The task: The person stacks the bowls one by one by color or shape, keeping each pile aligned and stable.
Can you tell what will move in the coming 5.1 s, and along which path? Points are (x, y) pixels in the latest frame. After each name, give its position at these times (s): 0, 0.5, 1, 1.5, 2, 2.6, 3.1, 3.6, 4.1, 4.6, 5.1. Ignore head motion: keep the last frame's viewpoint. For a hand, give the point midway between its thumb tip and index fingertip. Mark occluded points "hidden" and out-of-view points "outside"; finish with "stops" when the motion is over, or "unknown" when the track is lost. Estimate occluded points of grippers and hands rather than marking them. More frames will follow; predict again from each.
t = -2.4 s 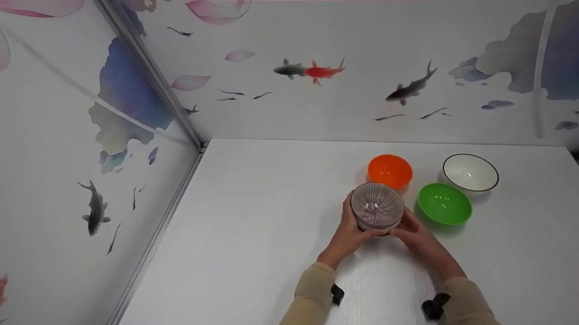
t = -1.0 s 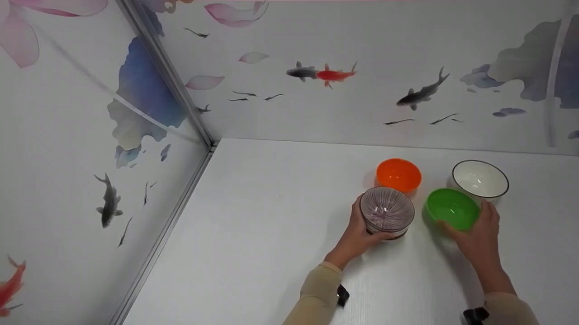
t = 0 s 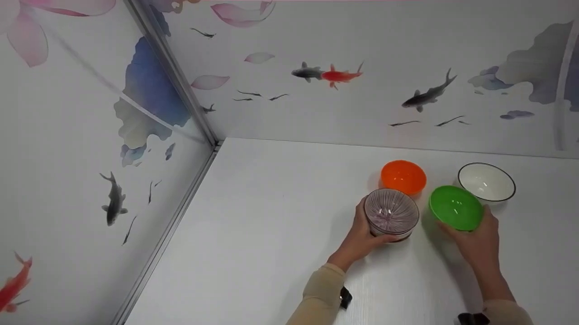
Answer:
green plastic bowl: (456, 209) (428, 194) (396, 199) (389, 174) (396, 204) stops
orange plastic bowl: (404, 177) (404, 177) (404, 177) (404, 177) (404, 177) (404, 177) (404, 177) (404, 175) (410, 181) (421, 183) (427, 178)
right hand: (459, 211) (438, 200) (402, 208) (399, 209) (438, 191) (426, 186) (420, 183) (418, 181) (422, 188) (431, 189) (437, 183)

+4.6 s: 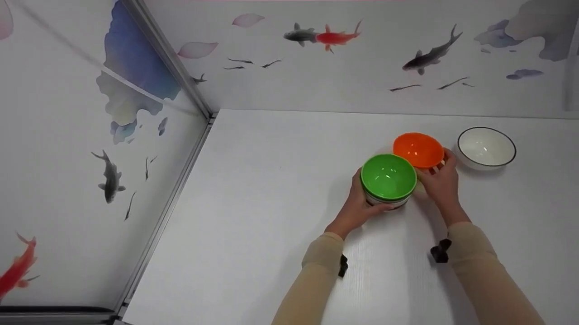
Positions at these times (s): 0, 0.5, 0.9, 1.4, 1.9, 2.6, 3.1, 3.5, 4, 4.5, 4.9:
orange plastic bowl: (419, 150) (426, 145) (429, 142) (419, 146) (406, 160) (394, 174) (392, 176) (391, 177) stops
right hand: (429, 156) (436, 150) (440, 147) (431, 152) (419, 164) (406, 176) stops

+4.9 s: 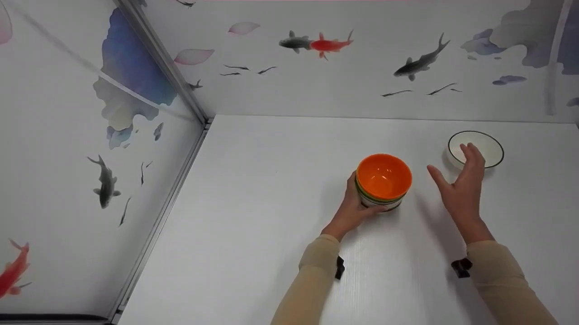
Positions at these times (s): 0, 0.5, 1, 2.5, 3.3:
white bowl with dark rim: (476, 150) (473, 150) (475, 150) (424, 142) (391, 166)
right hand: (447, 157) (475, 154) (483, 153) (434, 144) (401, 167)

